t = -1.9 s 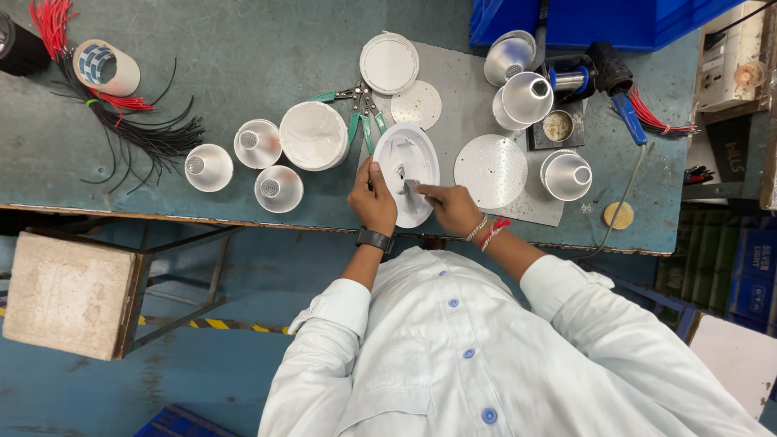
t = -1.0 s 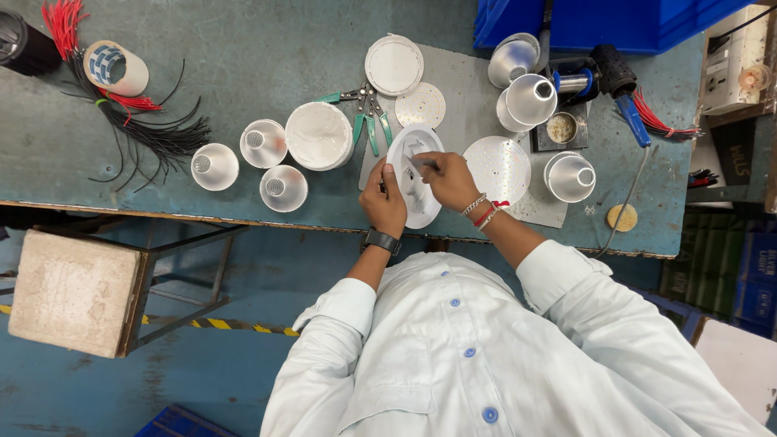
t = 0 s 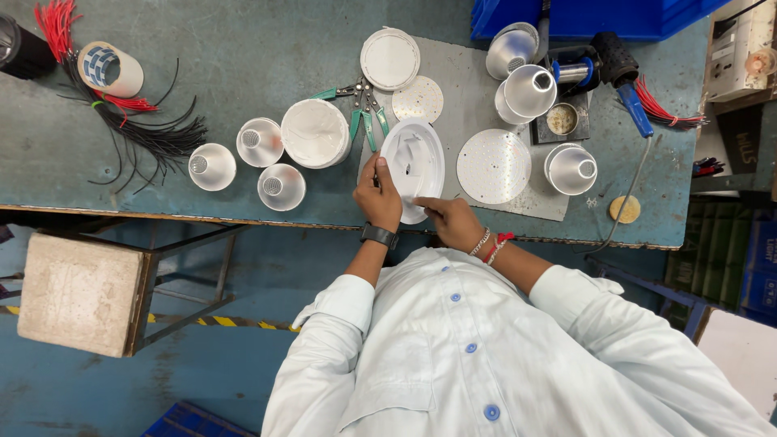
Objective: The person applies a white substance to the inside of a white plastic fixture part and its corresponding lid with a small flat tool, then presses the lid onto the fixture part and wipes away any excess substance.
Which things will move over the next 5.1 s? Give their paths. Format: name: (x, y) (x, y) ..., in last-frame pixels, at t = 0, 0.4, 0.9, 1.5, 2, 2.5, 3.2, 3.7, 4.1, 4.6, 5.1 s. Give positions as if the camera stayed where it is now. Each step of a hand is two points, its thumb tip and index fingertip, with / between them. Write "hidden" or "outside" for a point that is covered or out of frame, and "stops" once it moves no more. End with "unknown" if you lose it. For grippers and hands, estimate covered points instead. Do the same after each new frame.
round white plastic fixture housing: (412, 170) (413, 170) (413, 169) (410, 175) (408, 184) (407, 188) (418, 191) (421, 189) stops
small flat metal scraper: (416, 203) (436, 159) (430, 190) (452, 166) (458, 169) (451, 186) (452, 186) (450, 173) (442, 153) (424, 154) (408, 179)
left hand: (381, 159)/(381, 151) (386, 162)/(386, 152) (389, 161)/(387, 152) (374, 165)/(366, 160) (381, 199)/(374, 183) (400, 229)/(382, 190) (413, 232)/(390, 193) (416, 231)/(393, 190) (414, 227)/(393, 185) (413, 222)/(393, 181) (401, 201)/(392, 177)
right hand: (428, 212)/(415, 201) (445, 162)/(436, 152) (436, 196)/(428, 185) (454, 165)/(447, 157) (462, 167)/(454, 160) (457, 181)/(455, 179) (459, 180)/(458, 181) (451, 165)/(449, 168) (444, 150)/(439, 147) (423, 162)/(416, 147) (410, 186)/(398, 170)

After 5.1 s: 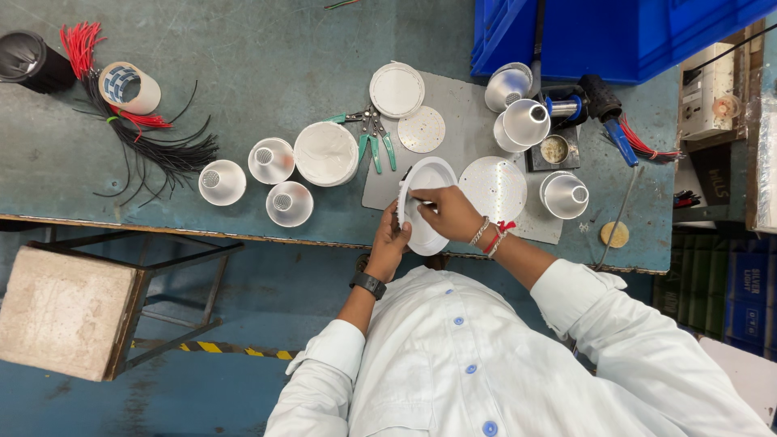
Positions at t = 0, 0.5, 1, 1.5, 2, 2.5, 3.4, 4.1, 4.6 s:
round white plastic fixture housing: (427, 206) (425, 205) (421, 206) (422, 204) (422, 200) (418, 200) (414, 199) (404, 207) (412, 203)
small flat metal scraper: (419, 200) (406, 223) (443, 189) (436, 185) (410, 204) (422, 226) (438, 210) (460, 182) (506, 199)
left hand: (410, 221)/(401, 199) (396, 216)/(397, 199) (388, 208)/(391, 194) (395, 206)/(396, 191) (392, 200)/(393, 186) (384, 197)/(387, 184) (383, 199)/(383, 184) (363, 215)/(374, 208) (392, 222)/(367, 200)
right hand: (421, 207)/(410, 192) (426, 245)/(403, 232) (449, 200)/(439, 186) (440, 190)/(434, 179) (419, 214)/(408, 201) (437, 249)/(417, 231) (445, 215)/(436, 206) (471, 185)/(464, 176) (514, 195)/(512, 186)

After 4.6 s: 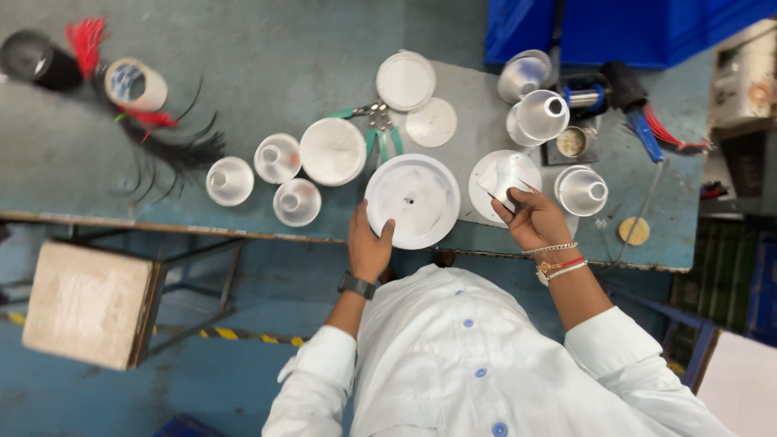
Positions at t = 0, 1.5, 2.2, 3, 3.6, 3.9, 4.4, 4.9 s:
large flat disc lid with small holes: (504, 186) (522, 208) (402, 218) (402, 216) (395, 213) (396, 215) (400, 217) (404, 223)
small flat metal scraper: (509, 194) (618, 196) (409, 206) (388, 232) (392, 245) (401, 252) (432, 191) (401, 194)
left hand: (392, 221)/(365, 199) (516, 257)/(522, 160) (369, 214)/(409, 197) (367, 208)/(413, 194) (346, 204)/(405, 187) (340, 209)/(397, 185) (341, 206)/(412, 182) (369, 222)/(410, 197)
right hand: (517, 191)/(515, 181) (634, 210)/(628, 194) (407, 212)/(400, 196) (404, 245)/(393, 230) (425, 259)/(402, 254) (435, 269)/(411, 267) (466, 201)/(446, 196) (417, 214)/(403, 203)

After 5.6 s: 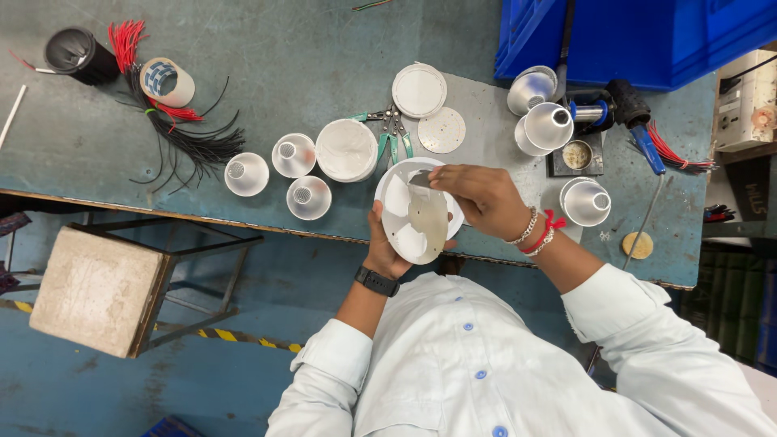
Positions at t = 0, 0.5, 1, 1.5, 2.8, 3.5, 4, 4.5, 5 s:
large flat disc lid with small holes: (415, 216) (413, 208) (403, 200) (408, 201) (418, 202) (429, 206) stops
small flat metal scraper: (421, 180) (424, 186) (411, 229) (408, 229) (437, 238) (448, 166) (443, 193) (423, 213) (438, 216)
left hand: (372, 201)/(428, 185) (382, 197)/(425, 189) (358, 186)/(415, 175) (359, 179)/(415, 169) (365, 170)/(428, 165) (403, 188)/(439, 193) (402, 188)/(439, 193) (394, 184)/(447, 197) (380, 182)/(437, 178)
right hand: (456, 192)/(435, 183) (432, 203)/(423, 185) (436, 249)/(418, 237) (440, 244)/(416, 236) (475, 248)/(446, 249) (452, 179)/(445, 157) (440, 202)/(432, 180) (438, 235)/(423, 219) (464, 227)/(449, 215)

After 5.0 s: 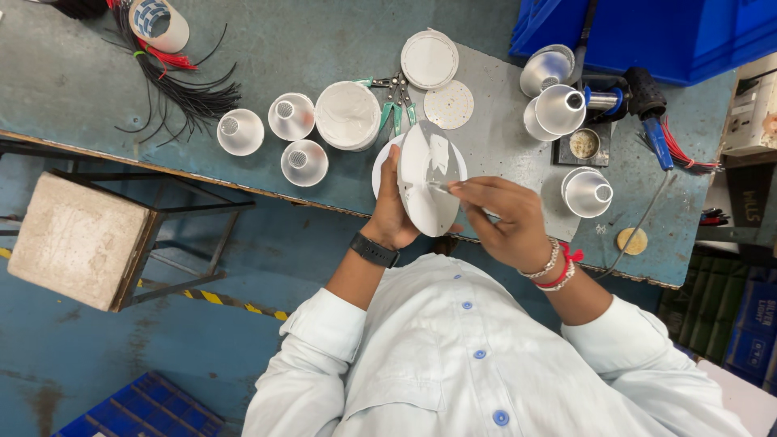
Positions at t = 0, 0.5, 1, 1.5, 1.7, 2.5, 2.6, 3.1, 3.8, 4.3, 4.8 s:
large flat disc lid with small holes: (429, 180) (424, 186) (423, 177) (432, 191) (433, 186) (441, 191) (439, 189) (430, 183) (431, 179) (428, 179) (424, 179)
small flat metal scraper: (444, 188) (447, 227) (515, 153) (502, 154) (495, 155) (464, 158) (460, 162) (467, 175) (434, 204) (434, 212) (457, 163)
left hand: (385, 149)/(445, 150) (376, 152)/(432, 151) (364, 152)/(423, 135) (370, 157)/(432, 145) (384, 162)/(431, 144) (419, 178)/(450, 162) (414, 177)/(446, 159) (382, 163)/(425, 145) (387, 156)/(426, 135) (381, 156)/(426, 138) (364, 156)/(415, 136)
right hand: (470, 202)/(456, 188) (482, 241)/(455, 241) (535, 163)/(537, 148) (520, 158)/(511, 144) (492, 160)/(490, 148) (460, 163)/(457, 147) (455, 168)/(452, 151) (464, 202)/(453, 183) (458, 230)/(441, 206) (458, 232)/(440, 213) (485, 184)/(468, 163)

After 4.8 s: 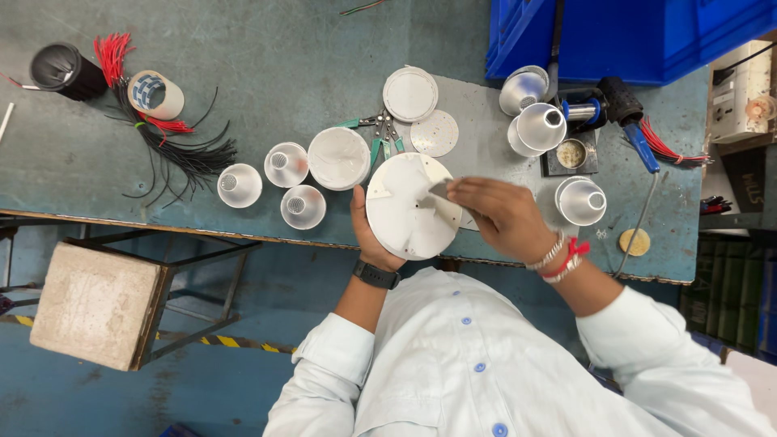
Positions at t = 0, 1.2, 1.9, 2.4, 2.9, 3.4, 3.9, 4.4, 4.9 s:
large flat disc lid with small holes: (414, 206) (413, 207) (357, 251) (341, 261) (344, 257) (354, 234) (398, 212) (423, 209) (435, 209)
small flat metal scraper: (442, 189) (479, 189) (355, 143) (338, 149) (343, 139) (384, 156) (417, 178) (459, 187) (475, 185)
left hand: (354, 191)/(401, 166) (352, 196)/(397, 173) (305, 255)/(339, 225) (289, 271)/(321, 236) (291, 262)/(327, 229) (299, 236)/(338, 203) (342, 203)/(395, 174) (392, 209)/(424, 176) (425, 228)/(437, 169)
right hand: (471, 206)/(452, 189) (501, 183)/(483, 177) (349, 133)/(350, 128) (334, 133)/(339, 139) (343, 128)/(346, 132) (393, 143)/(391, 138) (428, 181)/(424, 171) (457, 186)/(461, 181) (475, 180)/(476, 175)

